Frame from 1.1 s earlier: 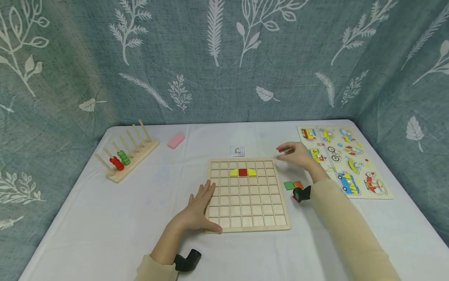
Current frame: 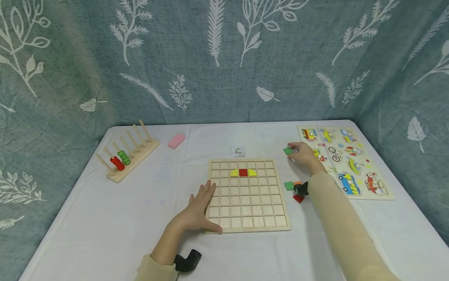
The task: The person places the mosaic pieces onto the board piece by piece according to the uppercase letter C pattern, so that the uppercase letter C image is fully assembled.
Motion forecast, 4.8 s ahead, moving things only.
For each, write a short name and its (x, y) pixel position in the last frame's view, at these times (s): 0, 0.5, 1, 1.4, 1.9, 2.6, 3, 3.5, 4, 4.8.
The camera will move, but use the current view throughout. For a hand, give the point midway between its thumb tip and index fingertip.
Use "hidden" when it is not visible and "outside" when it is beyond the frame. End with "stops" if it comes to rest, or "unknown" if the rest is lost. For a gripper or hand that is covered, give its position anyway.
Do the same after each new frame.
green square tile: (288, 151) (289, 151) (290, 152) (290, 152) (289, 151) (281, 155) (275, 159) (268, 165) (261, 168) (243, 172)
right hand: (277, 150) (277, 151) (279, 152) (280, 151) (279, 151) (270, 155) (265, 160) (259, 164) (251, 168) (235, 172)

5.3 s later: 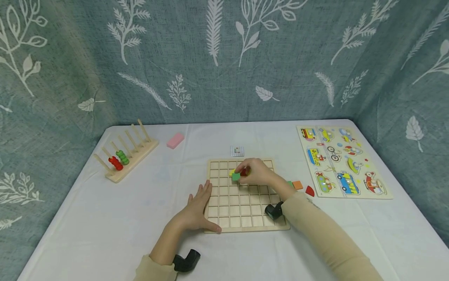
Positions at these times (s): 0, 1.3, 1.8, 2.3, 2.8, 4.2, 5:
right hand: (228, 176) (225, 179) (231, 175) (243, 175) (257, 177) (277, 182) (279, 184)

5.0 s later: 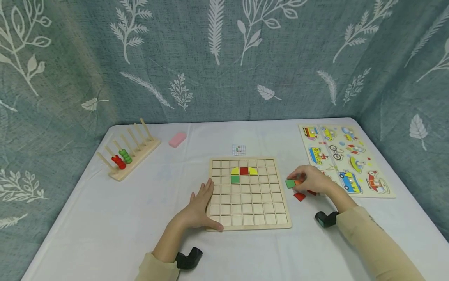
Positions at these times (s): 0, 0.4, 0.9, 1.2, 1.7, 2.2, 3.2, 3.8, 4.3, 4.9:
green square tile: (290, 183) (291, 184) (289, 183) (287, 183) (280, 182) (270, 182) (245, 185) (235, 188) stops
right hand: (280, 183) (281, 184) (280, 183) (277, 182) (269, 182) (259, 182) (235, 186) (227, 188) stops

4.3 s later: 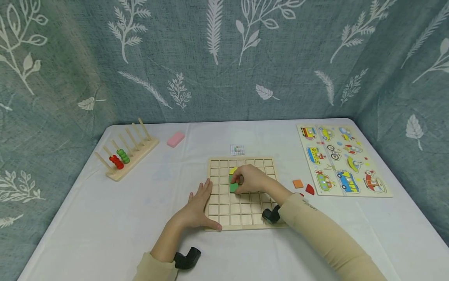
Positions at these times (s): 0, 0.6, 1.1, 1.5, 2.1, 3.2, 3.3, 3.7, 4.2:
right hand: (225, 187) (225, 187) (233, 183) (243, 181) (263, 180) (282, 189) (284, 190) (288, 193) (287, 195)

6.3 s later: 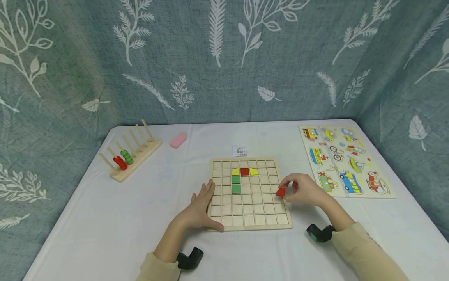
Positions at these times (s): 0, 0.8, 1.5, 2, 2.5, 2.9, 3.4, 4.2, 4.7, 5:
red quarter-circle tile: (281, 192) (262, 191) (245, 190) (238, 196) stops
right hand: (272, 192) (254, 190) (237, 189) (230, 193) (229, 195) (229, 194) (228, 195) (229, 198) (234, 195) (237, 191)

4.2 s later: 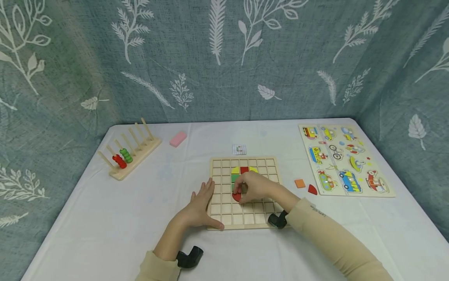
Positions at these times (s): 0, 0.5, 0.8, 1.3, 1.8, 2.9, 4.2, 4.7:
right hand: (229, 197) (234, 194) (237, 190) (247, 184) (265, 181) (286, 181) (290, 184) (289, 184)

